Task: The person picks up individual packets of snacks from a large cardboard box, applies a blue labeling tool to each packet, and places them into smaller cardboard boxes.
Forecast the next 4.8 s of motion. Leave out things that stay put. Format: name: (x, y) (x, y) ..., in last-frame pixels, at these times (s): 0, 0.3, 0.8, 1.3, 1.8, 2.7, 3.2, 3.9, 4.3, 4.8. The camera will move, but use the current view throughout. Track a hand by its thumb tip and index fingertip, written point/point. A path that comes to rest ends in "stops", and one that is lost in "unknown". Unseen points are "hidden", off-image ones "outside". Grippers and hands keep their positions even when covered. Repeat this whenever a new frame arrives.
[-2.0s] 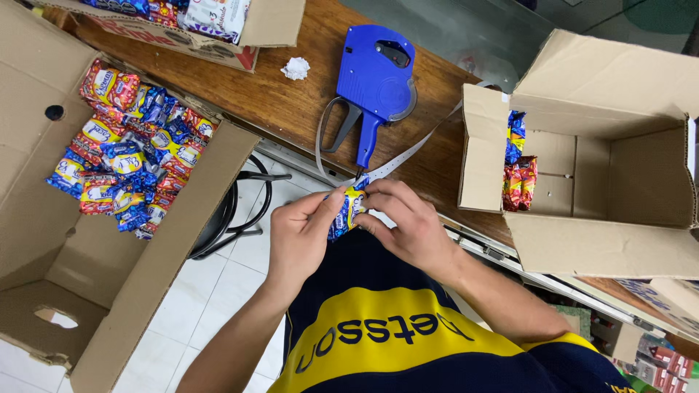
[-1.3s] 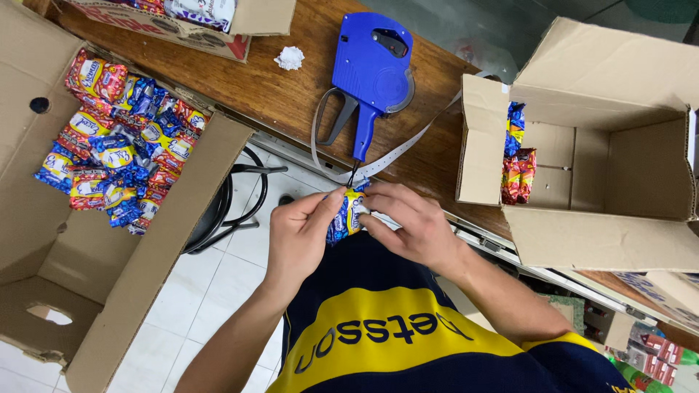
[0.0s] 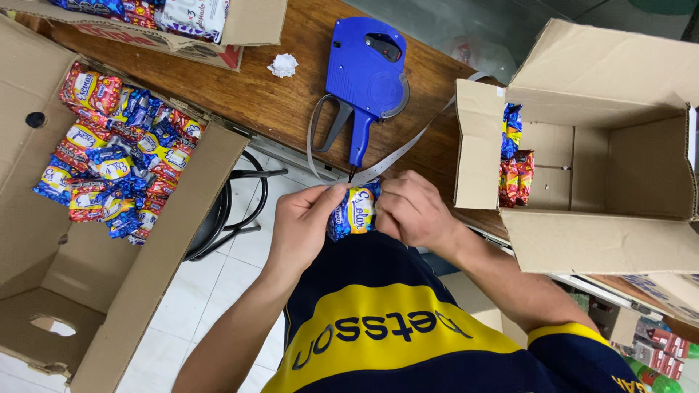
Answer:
blue price labeling gun: (366, 74) (366, 74) (366, 74) (366, 74) (366, 74) (366, 74) (366, 74) (371, 96) (372, 190) (413, 240)
blue and yellow snack packet: (354, 212) (352, 213) (362, 221) (360, 226) (307, 233) (221, 230) (196, 219) (234, 209) (291, 180) (347, 196)
left hand: (344, 186)/(351, 189) (348, 189)/(358, 194) (358, 194)/(364, 200) (352, 195)/(356, 199) (291, 209)/(298, 208) (192, 209)/(216, 210) (196, 229)/(182, 193) (240, 224)/(212, 198) (283, 182)/(271, 168) (349, 201)/(337, 188)
right hand: (379, 202)/(377, 203) (361, 205)/(366, 206) (378, 217)/(375, 212) (398, 216)/(393, 216) (307, 92)/(312, 96) (289, 56)/(291, 68) (349, 114)/(364, 121) (358, 170)/(370, 151) (360, 251)/(354, 220) (413, 292)/(409, 263)

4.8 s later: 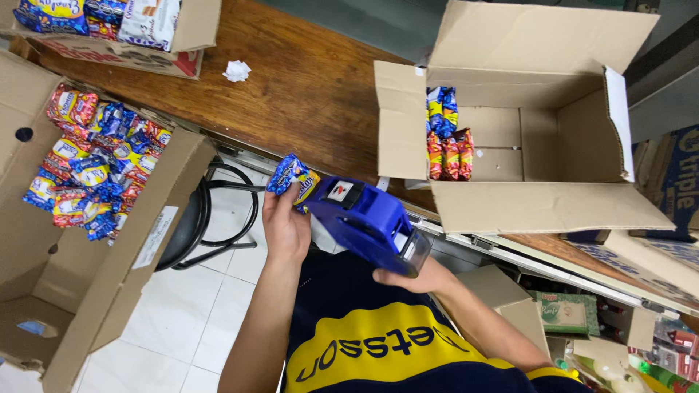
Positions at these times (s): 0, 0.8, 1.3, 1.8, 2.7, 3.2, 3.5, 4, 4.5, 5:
blue price labeling gun: (366, 223) (379, 235) (366, 244) (342, 222) (313, 114) (315, 78) stops
blue and yellow snack packet: (295, 181) (316, 195) (314, 191) (287, 169) (232, 153) (248, 159) (282, 173) (486, 133) (481, 106) (460, 114)
left hand: (296, 186)/(285, 174) (300, 195)/(307, 175) (293, 191)/(306, 173) (263, 166)/(287, 149) (229, 150)/(225, 130) (246, 159)/(247, 137) (276, 181)/(281, 152) (463, 139)/(446, 55) (475, 174)/(468, 160) (502, 167)/(473, 167)
right hand: (373, 276)/(368, 249) (381, 284)/(385, 278) (366, 291)/(367, 235) (341, 262)/(344, 220) (307, 147)/(327, 145) (309, 113)/(329, 129) (304, 130)/(324, 138) (500, 155)/(510, 122) (469, 105)/(481, 98) (464, 113)/(457, 117)

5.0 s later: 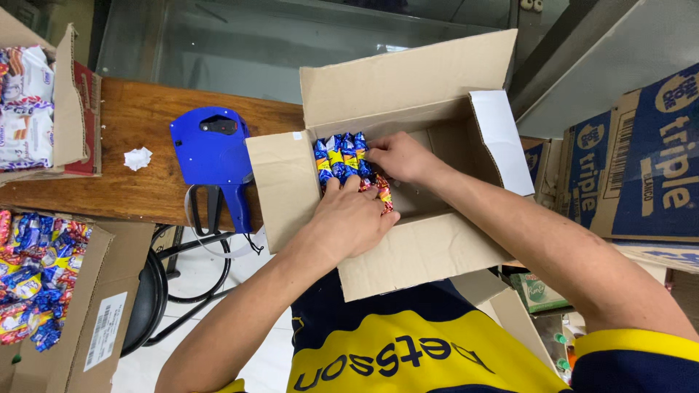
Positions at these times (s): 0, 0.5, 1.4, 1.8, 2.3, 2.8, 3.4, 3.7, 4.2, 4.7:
blue and yellow snack packet: (362, 154) (364, 153) (368, 140) (366, 146) stops
left hand: (396, 213)/(379, 209) (393, 211)/(370, 208) (367, 172)/(375, 165) (359, 200)/(364, 206) (382, 205)/(376, 209) (404, 210)/(371, 207) (359, 246)/(352, 212) (238, 334)/(255, 291) outside outside
right hand: (363, 155)/(362, 155) (393, 173)/(384, 157) (374, 195)/(374, 182) (381, 157)/(369, 146) (384, 147)/(370, 135) (367, 149)/(363, 142) (421, 167)/(414, 147) (420, 256)/(404, 229) (89, 388)/(97, 379) outside

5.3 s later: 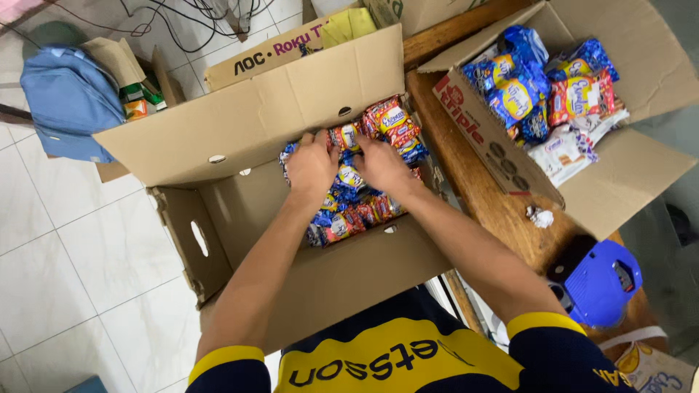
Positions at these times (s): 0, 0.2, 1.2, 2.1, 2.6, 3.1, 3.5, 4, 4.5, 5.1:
red and yellow snack packet: (346, 136) (347, 136) (344, 218) (367, 280) (408, 293) (470, 307) (493, 316) (495, 316) (492, 323) (484, 324)
left hand: (337, 152)/(323, 135) (337, 150)/(327, 141) (345, 227)/(338, 209) (364, 308)/(363, 291) (403, 321)/(404, 306) (466, 342)/(474, 334) (494, 355)/(501, 345) (501, 359)/(506, 349) (499, 367)/(505, 358) (486, 366)/(492, 358)
right hand: (353, 161)/(353, 144) (349, 157)/(352, 133) (352, 226)/(349, 223) (369, 309)/(369, 301) (428, 312)/(423, 314) (481, 324)/(479, 328) (511, 332)/(506, 336) (511, 330)/(507, 334) (509, 332)/(506, 340) (503, 343)/(500, 348)

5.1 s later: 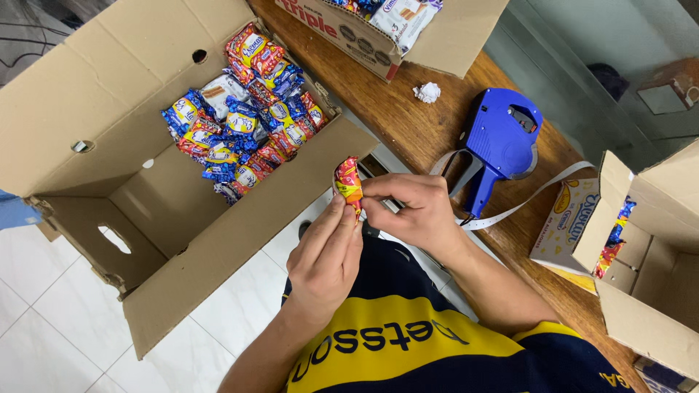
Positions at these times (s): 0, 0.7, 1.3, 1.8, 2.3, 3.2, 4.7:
red and yellow snack packet: (348, 186) (337, 206) (339, 211) (337, 212) (349, 224) (433, 187) (443, 198)
left hand: (355, 220)/(354, 209) (318, 214)/(326, 211) (322, 223)/(330, 229) (321, 225)/(329, 230) (319, 224)/(328, 224) (429, 199)/(433, 197) (435, 199)/(438, 205)
right hand: (363, 192)/(358, 196) (338, 220)/(349, 197) (339, 228)/(336, 212) (335, 233)/(337, 211) (368, 213)/(366, 171) (436, 211)/(443, 210) (452, 213)/(459, 212)

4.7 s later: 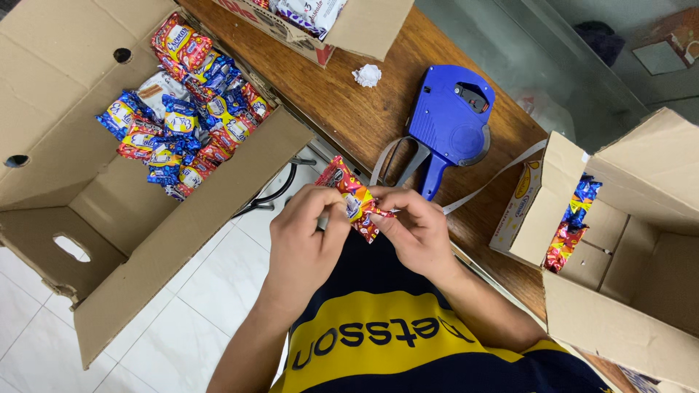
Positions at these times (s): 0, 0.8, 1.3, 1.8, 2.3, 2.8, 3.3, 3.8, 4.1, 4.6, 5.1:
blue price labeling gun: (450, 119) (450, 119) (450, 119) (450, 119) (450, 119) (449, 122) (445, 137) (426, 197) (442, 249) (447, 285) (425, 283)
red and yellow snack packet: (354, 199) (352, 206) (376, 183) (372, 172) (368, 178) (348, 139) (333, 136) (347, 126) (362, 145) (384, 208) (379, 218)
left hand: (340, 201)/(342, 208) (322, 198)/(326, 205) (353, 85)/(354, 86) (356, 92)/(354, 86) (363, 109)/(371, 97) (336, 151)/(345, 127) (334, 136)/(337, 116) (349, 136)/(348, 102) (367, 158)/(354, 134) (380, 221)/(373, 197) (369, 232)/(365, 203)
right hand: (371, 212)/(379, 211) (372, 213)/(377, 211) (394, 199)/(401, 198) (385, 192)/(391, 193) (395, 192)/(397, 186) (425, 160)/(460, 165) (431, 173)/(458, 169) (392, 265)/(392, 218) (391, 306)/(404, 271) (418, 331)/(423, 314) (415, 329)/(424, 302)

